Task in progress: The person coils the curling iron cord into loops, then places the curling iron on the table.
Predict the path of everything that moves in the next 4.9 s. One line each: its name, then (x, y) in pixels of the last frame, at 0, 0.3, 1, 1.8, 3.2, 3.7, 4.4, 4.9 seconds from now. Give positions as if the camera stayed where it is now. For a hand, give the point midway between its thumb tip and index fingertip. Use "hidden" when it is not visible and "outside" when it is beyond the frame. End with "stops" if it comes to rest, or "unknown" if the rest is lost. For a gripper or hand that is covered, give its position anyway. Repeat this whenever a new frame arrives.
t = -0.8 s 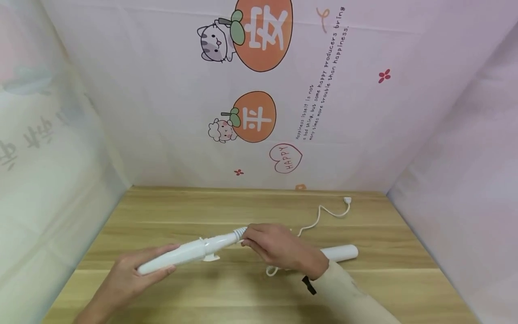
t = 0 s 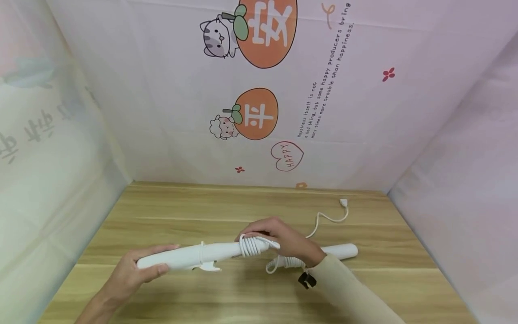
white curling iron with cord: (204, 254) (206, 243) (207, 232) (194, 230) (206, 236) (199, 225) (200, 240) (207, 265)
left hand: (179, 258) (180, 250) (186, 243) (175, 242) (183, 246) (179, 237) (180, 248) (183, 266)
right hand: (248, 241) (249, 240) (243, 231) (251, 236) (243, 237) (245, 235) (250, 236) (248, 242)

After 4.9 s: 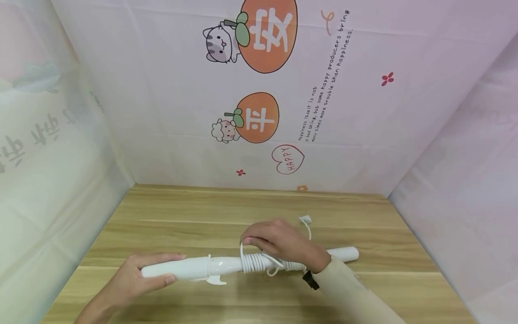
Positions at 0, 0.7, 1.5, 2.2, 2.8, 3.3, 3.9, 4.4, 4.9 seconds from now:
white curling iron with cord: (208, 266) (211, 247) (208, 231) (206, 240) (211, 270) (211, 253) (212, 235) (205, 226) (199, 222)
left hand: (184, 267) (187, 254) (185, 243) (187, 250) (186, 270) (186, 257) (190, 246) (184, 240) (182, 237)
right hand: (249, 244) (253, 245) (250, 241) (253, 237) (248, 249) (247, 243) (253, 241) (249, 236) (251, 229)

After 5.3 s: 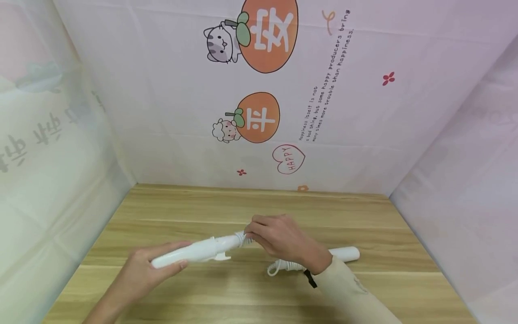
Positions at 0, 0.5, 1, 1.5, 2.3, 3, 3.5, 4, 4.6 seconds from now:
white curling iron with cord: (212, 247) (214, 268) (217, 245) (217, 235) (199, 226) (214, 271) (215, 255) (215, 241) (207, 232)
left hand: (194, 253) (187, 267) (194, 251) (194, 243) (180, 239) (190, 271) (191, 259) (192, 251) (186, 245)
right hand: (252, 236) (245, 252) (251, 245) (252, 240) (248, 238) (246, 252) (241, 241) (245, 244) (247, 248)

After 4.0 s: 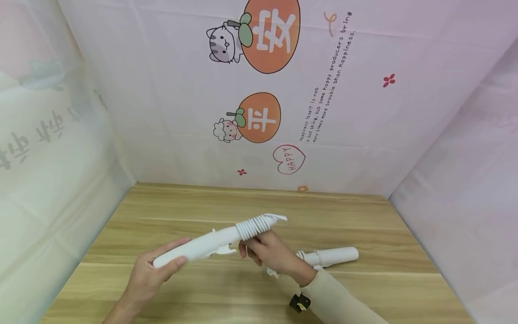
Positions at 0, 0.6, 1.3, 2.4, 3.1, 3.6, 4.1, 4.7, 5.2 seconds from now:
white curling iron with cord: (216, 240) (207, 231) (219, 261) (218, 263) (220, 244) (223, 239) (226, 228) (231, 212) (231, 211)
left hand: (192, 250) (187, 244) (198, 265) (193, 266) (197, 251) (201, 248) (209, 238) (218, 223) (222, 221)
right hand: (246, 243) (247, 247) (252, 254) (238, 244) (238, 237) (244, 242) (244, 230) (250, 214) (248, 207)

